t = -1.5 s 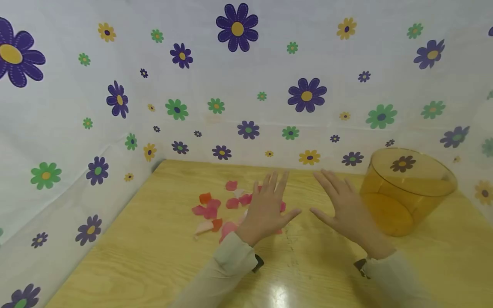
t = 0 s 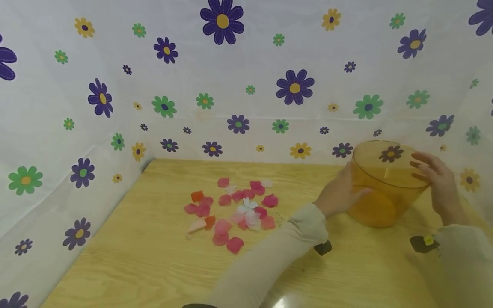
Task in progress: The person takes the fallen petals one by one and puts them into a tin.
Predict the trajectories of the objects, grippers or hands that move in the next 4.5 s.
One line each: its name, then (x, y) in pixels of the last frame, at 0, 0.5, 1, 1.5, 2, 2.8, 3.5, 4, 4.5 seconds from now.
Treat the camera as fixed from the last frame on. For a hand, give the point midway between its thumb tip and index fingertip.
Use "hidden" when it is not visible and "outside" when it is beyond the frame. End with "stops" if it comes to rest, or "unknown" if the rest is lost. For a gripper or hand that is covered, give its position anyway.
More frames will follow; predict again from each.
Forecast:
translucent orange tin: (385, 184) (355, 195) (329, 207) (329, 207) (330, 213) stops
left hand: (346, 172) (314, 184) (288, 193) (288, 186) (291, 190) (288, 193) (290, 193) (289, 193) (276, 191)
right hand: (398, 158) (365, 165) (342, 171) (343, 173) (347, 184) (342, 182) (330, 175) (326, 176) (325, 175)

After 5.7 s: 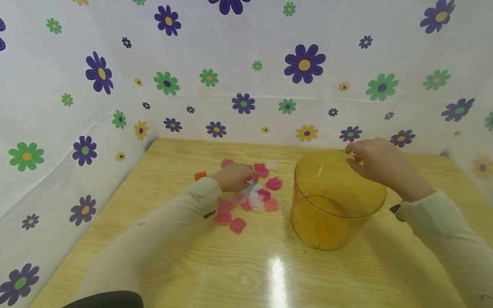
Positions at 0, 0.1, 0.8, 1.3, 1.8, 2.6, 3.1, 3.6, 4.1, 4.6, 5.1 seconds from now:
white flower-shaped petal: (253, 187) (254, 186) (254, 187) (256, 187) (252, 189) (281, 149) (328, 187) (309, 220) stops
left hand: (247, 182) (249, 184) (249, 185) (252, 184) (247, 183) (273, 144) (317, 177) (313, 177) (281, 153) (246, 162) (244, 178)

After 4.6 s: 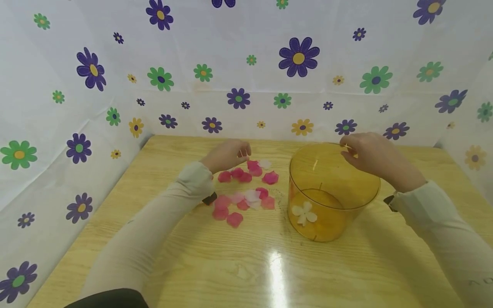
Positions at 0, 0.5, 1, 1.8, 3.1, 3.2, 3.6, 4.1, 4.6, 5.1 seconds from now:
pink petal: (245, 177) (245, 177) (245, 176) (243, 175) (284, 140) (295, 142) (311, 156) (299, 221) stops
left hand: (242, 157) (240, 173) (240, 175) (238, 173) (275, 143) (284, 145) (301, 157) (300, 158) (276, 148) (261, 164)

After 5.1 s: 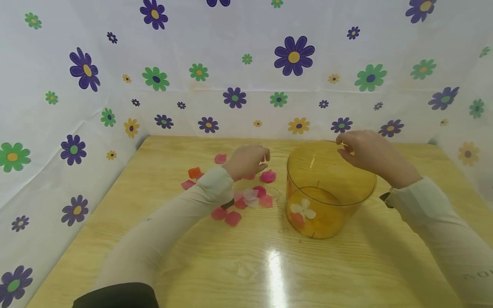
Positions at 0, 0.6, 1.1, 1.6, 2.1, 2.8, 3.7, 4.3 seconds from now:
bright pink petal: (268, 176) (271, 177) (268, 180) (268, 179) (269, 177) (267, 182) (264, 174) (283, 138)
left hand: (258, 163) (262, 172) (261, 172) (259, 178) (260, 176) (261, 177) (257, 168) (274, 135)

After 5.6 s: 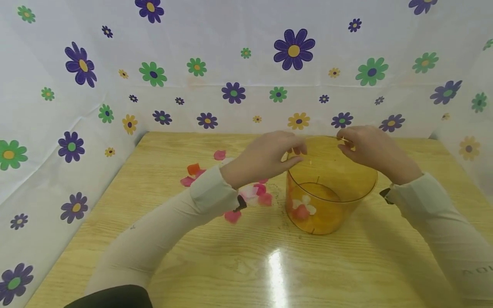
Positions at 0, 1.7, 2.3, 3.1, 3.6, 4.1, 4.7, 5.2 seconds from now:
salmon pink petal: (265, 199) (267, 198) (267, 186) (296, 148) (300, 152) (308, 189) stops
left hand: (292, 158) (261, 197) (258, 186) (290, 155) (294, 160) (280, 150) (248, 162) (233, 184)

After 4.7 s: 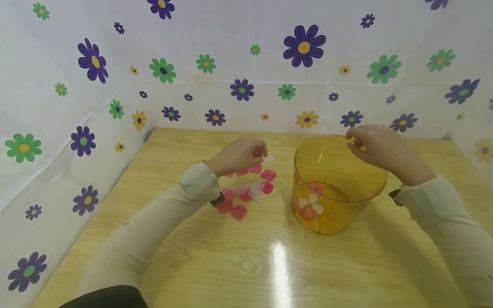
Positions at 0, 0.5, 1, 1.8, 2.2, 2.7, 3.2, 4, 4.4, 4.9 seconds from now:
pale pink petal: (240, 190) (240, 190) (240, 188) (240, 184) (239, 183) (250, 166) (264, 157) (302, 155) (305, 215) (305, 215)
left hand: (256, 160) (240, 182) (237, 187) (236, 186) (236, 180) (244, 167) (257, 157) (295, 158) (294, 151) (243, 146)

